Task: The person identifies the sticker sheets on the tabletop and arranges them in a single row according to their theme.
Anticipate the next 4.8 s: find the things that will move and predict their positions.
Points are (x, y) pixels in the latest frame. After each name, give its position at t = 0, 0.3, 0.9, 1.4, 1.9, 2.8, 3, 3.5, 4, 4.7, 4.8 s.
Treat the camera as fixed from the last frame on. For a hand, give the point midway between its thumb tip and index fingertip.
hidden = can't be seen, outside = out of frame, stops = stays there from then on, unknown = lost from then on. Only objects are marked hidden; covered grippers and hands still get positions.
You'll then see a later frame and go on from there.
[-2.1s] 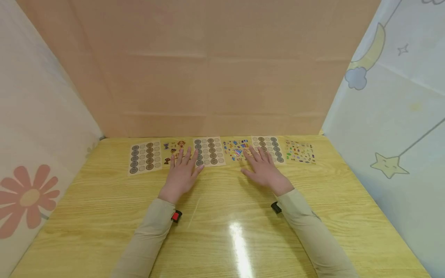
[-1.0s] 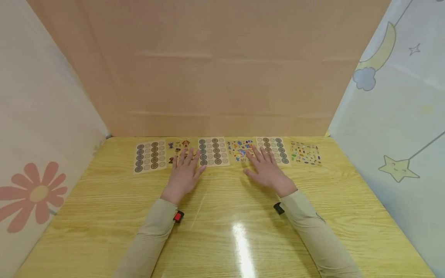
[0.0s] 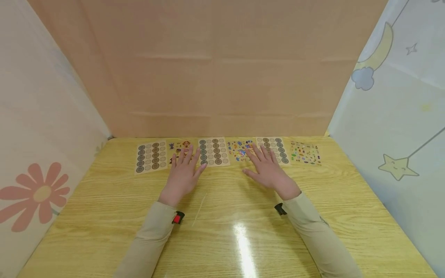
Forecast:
left hand: (205, 156) (205, 153) (191, 140) (192, 138) (194, 143) (195, 145) stops

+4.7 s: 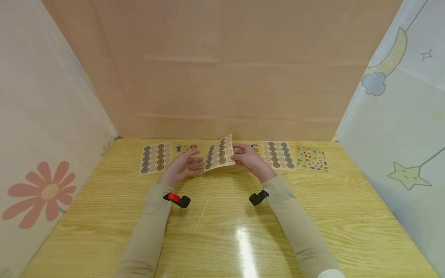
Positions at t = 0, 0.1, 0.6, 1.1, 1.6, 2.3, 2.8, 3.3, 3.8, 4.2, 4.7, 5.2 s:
kraft sheet of round stickers: (219, 154) (219, 153) (213, 160) (202, 174) (185, 194) (163, 206) (160, 206) stops
left hand: (200, 151) (199, 151) (198, 164) (187, 180) (169, 197) (145, 212) (141, 212) (139, 212) (139, 211) (139, 212) (137, 211) (136, 203)
right hand: (234, 151) (234, 151) (230, 159) (219, 178) (204, 193) (187, 197) (184, 199) (183, 201) (184, 200) (183, 199) (181, 198) (183, 195)

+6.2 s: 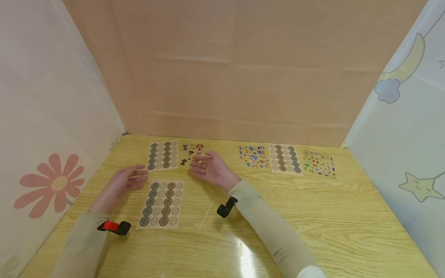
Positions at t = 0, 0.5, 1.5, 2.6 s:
left hand: (141, 168) (140, 156) (143, 153) (147, 161)
right hand: (200, 156) (195, 151) (189, 150) (184, 159)

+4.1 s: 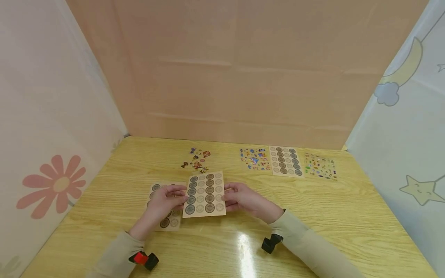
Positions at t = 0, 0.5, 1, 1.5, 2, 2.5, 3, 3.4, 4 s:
kraft sheet of round stickers: hidden (207, 205) (206, 205) (205, 205) (203, 206) (201, 206) (197, 206) (194, 206) (193, 205)

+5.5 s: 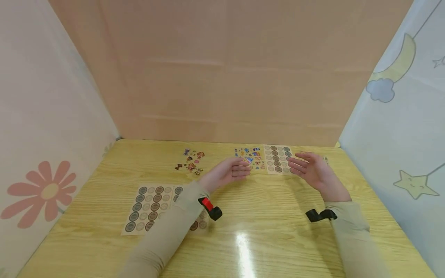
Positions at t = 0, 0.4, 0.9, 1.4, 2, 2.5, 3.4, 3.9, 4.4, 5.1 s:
kraft sheet of round stickers: (280, 160) (280, 160) (280, 160) (280, 160) (281, 162) (285, 166) (268, 179) (252, 190) (239, 200) (232, 204)

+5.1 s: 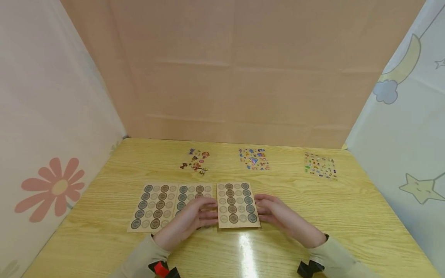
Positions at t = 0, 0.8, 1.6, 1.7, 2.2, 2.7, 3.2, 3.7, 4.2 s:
left hand: (217, 202) (212, 201) (213, 202) (213, 201) (210, 200) (202, 191) (180, 162) (177, 147) (181, 148)
right hand: (261, 201) (259, 201) (259, 201) (259, 200) (260, 199) (260, 188) (247, 173) (236, 158) (227, 155)

